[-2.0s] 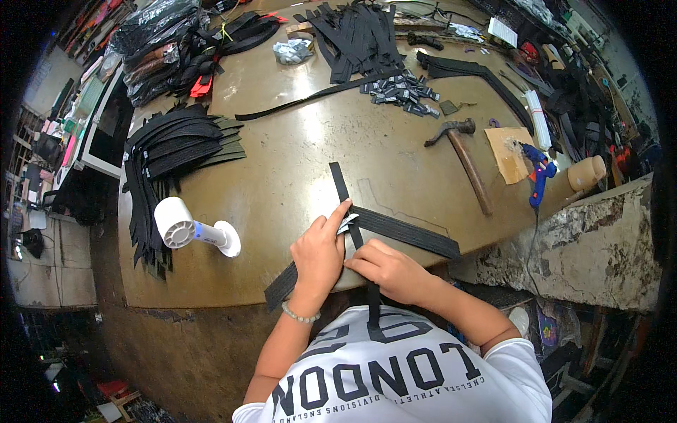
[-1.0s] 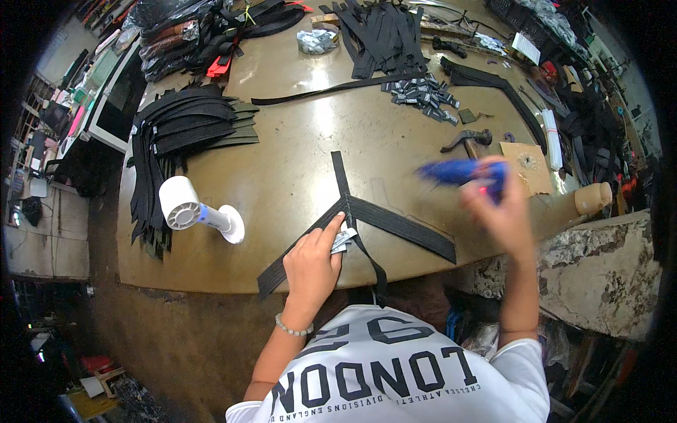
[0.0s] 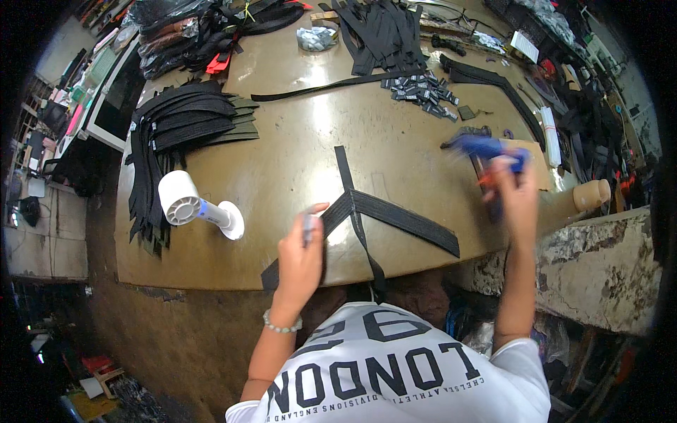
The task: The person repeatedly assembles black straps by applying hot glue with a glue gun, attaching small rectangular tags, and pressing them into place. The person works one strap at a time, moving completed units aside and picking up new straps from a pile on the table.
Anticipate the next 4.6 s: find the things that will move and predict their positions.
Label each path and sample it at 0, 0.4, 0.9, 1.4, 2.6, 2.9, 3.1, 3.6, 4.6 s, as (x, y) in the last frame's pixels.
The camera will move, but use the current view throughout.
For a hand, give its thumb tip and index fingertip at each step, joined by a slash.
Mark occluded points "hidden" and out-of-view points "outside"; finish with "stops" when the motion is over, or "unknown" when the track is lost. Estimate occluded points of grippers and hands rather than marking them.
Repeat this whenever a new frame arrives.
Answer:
blue hot glue gun: (493, 151) (544, 179) stops
bunch of small grey tags: (309, 225) (336, 243) (315, 273) (326, 254) (329, 255) (327, 261) (328, 259) (334, 226) (324, 226)
small rectangular grey tag: hidden hidden (362, 232) (358, 244) (366, 245) (364, 247) (363, 245) (363, 213) (355, 204)
left hand: (322, 222)/(322, 207) (301, 194)/(318, 206) (298, 222)/(302, 219) (345, 242)/(349, 230) (359, 247)/(354, 233) (356, 252)/(355, 249) (355, 249)/(354, 246) (354, 218)/(347, 219) (347, 234)/(333, 232)
right hand: (501, 169)/(499, 163) (434, 227)/(431, 212) (375, 241)/(377, 230) (361, 255)/(367, 242) (376, 253)/(369, 244) (374, 251)/(368, 243) (373, 248)/(367, 243) (370, 216)/(379, 219) (359, 207)/(374, 209)

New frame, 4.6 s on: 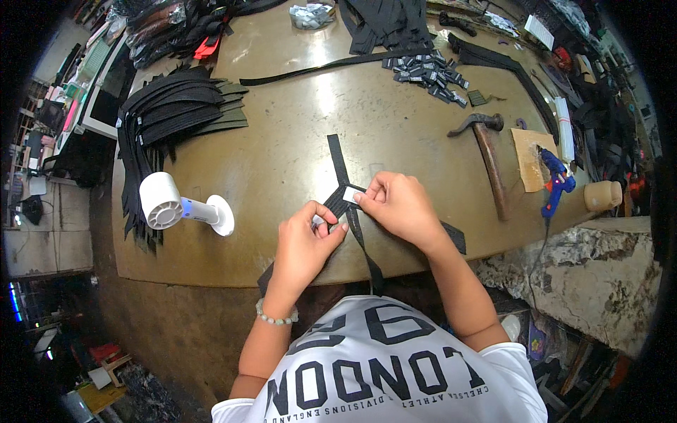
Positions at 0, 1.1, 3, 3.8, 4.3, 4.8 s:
black V-shaped strap with narrow strip attached: (346, 192) (345, 193) (354, 227) hidden hidden hidden
bunch of small grey tags: (318, 220) hidden hidden hidden (253, 89) (312, 251)
small rectangular grey tag: (352, 196) (360, 197) (368, 232) hidden hidden hidden
claw hammer with wooden handle: (488, 157) (488, 157) (479, 172) (479, 173) (480, 175) (479, 169)
long narrow black strip: (327, 66) (327, 66) (327, 66) (327, 66) (336, 62) (353, 168)
left hand: (343, 228)/(328, 226) (344, 206)/(331, 206) (336, 242)/(322, 229) (109, 87)/(102, 88) (278, 77)/(278, 77) (342, 245)/(335, 246)
right hand: (357, 199)/(373, 201) (349, 179)/(340, 170) (478, 187)/(492, 189) (479, 187)/(493, 187) (480, 188)/(494, 183) (358, 155)/(347, 152)

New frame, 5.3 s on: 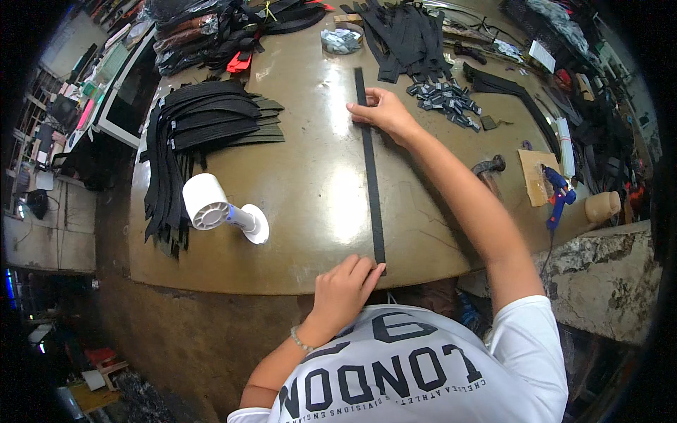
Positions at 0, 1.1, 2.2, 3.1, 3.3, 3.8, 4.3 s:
blue hot glue gun: (560, 190) (430, 193) (551, 187) stops
wide black V-shaped strap: hidden hidden hidden (516, 38) (397, 165) (379, 199) (379, 201)
left hand: (381, 270)/(375, 264) (384, 291)/(381, 271) (375, 293)/(370, 275) (390, 292)/(383, 273) (388, 292)/(382, 272) (387, 292)/(381, 272) (280, 250)/(262, 239)
right hand: (345, 107)/(355, 98) (425, 208)/(436, 176) (576, 133)/(585, 129) (527, 58)/(518, 36) (411, 184)/(402, 165) (389, 206)/(388, 189) (392, 214)/(381, 198)

